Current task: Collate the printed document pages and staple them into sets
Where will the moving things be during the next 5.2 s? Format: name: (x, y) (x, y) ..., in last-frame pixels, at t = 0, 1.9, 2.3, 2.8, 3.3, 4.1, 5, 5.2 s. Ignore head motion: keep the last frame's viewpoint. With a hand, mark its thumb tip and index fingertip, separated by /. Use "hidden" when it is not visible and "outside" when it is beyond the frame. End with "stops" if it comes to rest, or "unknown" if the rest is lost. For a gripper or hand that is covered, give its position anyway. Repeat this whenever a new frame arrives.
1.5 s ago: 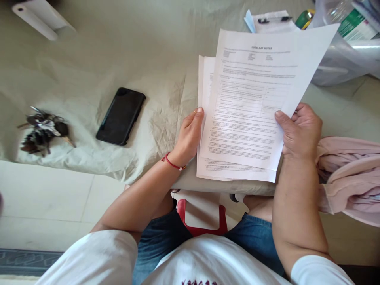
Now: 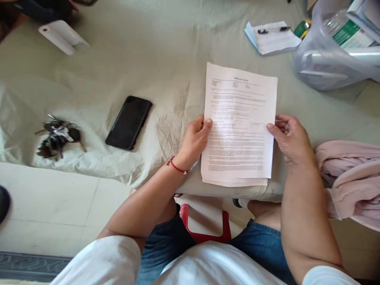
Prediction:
stack of printed pages: (239, 127) (281, 94) (243, 131) (257, 167) (248, 172) (248, 192) (246, 192) (244, 192)
right hand: (264, 124)/(273, 118) (272, 144)/(278, 122) (257, 150)/(251, 140) (284, 135)/(274, 138) (268, 141)/(260, 147) (264, 133)/(252, 124) (240, 144)/(225, 136) (241, 144)/(229, 140)

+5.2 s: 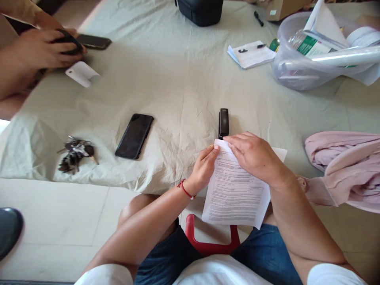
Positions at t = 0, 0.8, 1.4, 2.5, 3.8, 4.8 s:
left hand: (224, 143)/(224, 153) (221, 140)/(221, 151) (217, 140)/(212, 147) (214, 143)/(212, 149) (214, 145)/(208, 148) (214, 144)/(208, 147)
right hand: (231, 143)/(222, 142) (234, 139)/(238, 148) (231, 139)/(234, 148) (233, 136)/(238, 144) (238, 140)/(220, 132) (235, 138)/(221, 134)

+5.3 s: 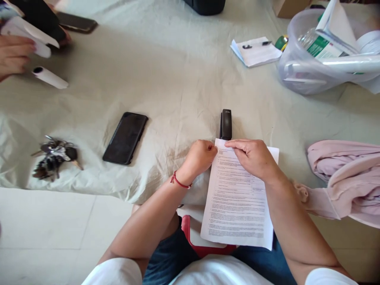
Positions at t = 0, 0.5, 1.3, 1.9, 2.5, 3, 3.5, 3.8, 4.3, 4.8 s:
stack of printed pages: (240, 195) (240, 191) (252, 167) (234, 135) (242, 120) (241, 120) (241, 126) (250, 120) (242, 125) (241, 129)
left hand: (214, 151)/(207, 155) (227, 153)/(214, 161) (241, 166)/(241, 165) (220, 134)/(220, 130) (221, 133)/(223, 137) (222, 133)/(219, 133) (213, 128)/(213, 134) (213, 128)/(213, 134) (211, 126)/(210, 134) (215, 125)/(213, 134)
right hand: (236, 148)/(221, 148) (248, 141)/(241, 140) (288, 136)/(286, 137) (259, 138)/(254, 135) (264, 130)/(260, 125) (257, 133)/(256, 127) (258, 132)/(258, 129) (276, 127)/(278, 124) (263, 130)/(263, 130) (259, 134)/(262, 131)

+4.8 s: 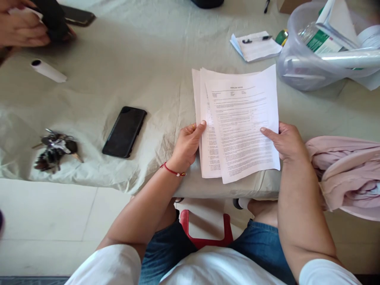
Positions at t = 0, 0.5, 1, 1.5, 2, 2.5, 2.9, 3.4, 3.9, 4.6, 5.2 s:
stack of printed pages: (239, 124) (246, 121) (252, 117) (249, 118) (250, 119) (242, 122) (243, 129) (249, 132) (247, 130) (244, 133) (246, 130)
left hand: (212, 119)/(210, 128) (206, 117)/(207, 128) (207, 118)/(207, 129) (211, 120)/(209, 131) (211, 125)/(201, 117) (211, 122)/(207, 134) (213, 125)/(204, 131) (214, 130)/(204, 124) (207, 125)/(201, 118) (209, 122)/(209, 130) (207, 125)/(206, 133)

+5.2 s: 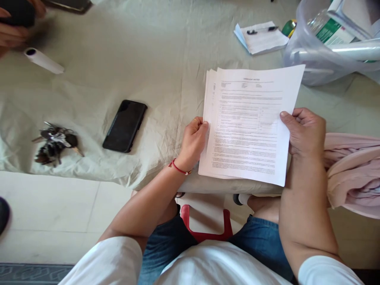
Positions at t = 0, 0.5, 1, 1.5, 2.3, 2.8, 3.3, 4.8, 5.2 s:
stack of printed pages: (249, 125) (243, 128) (234, 123) (251, 97) (266, 147) (273, 78) (278, 77) (243, 166) (245, 171)
left hand: (208, 121)/(208, 128) (210, 116)/(208, 130) (211, 114)/(211, 125) (209, 107)/(209, 114) (225, 147)/(227, 140) (223, 145)/(219, 135) (231, 144)/(230, 141) (228, 126)/(226, 137) (238, 133)/(229, 141)
right hand: (275, 110)/(283, 116) (266, 113)/(272, 119) (259, 123)/(266, 116) (269, 120)/(271, 113) unknown

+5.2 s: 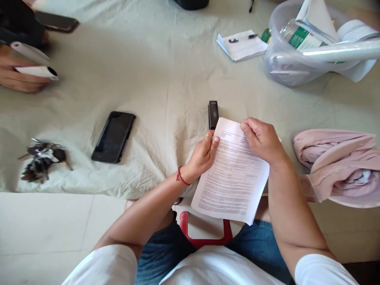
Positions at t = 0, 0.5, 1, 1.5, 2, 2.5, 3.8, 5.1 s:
stack of printed pages: (233, 172) (230, 180) (230, 180) (230, 181) (228, 181) stops
left hand: (222, 136)/(216, 144) (224, 135)/(220, 144) (224, 134)/(218, 146) (224, 136)/(217, 148) (225, 138)/(217, 148) (221, 136)/(216, 146) (223, 139)/(215, 152) (202, 143)/(199, 154)
right hand: (238, 124)/(241, 135) (231, 130)/(225, 130) (224, 133)/(214, 124) (224, 133)/(214, 125) (226, 131)/(227, 139) (223, 132)/(226, 142) (226, 133)/(230, 140) (243, 135)/(247, 142)

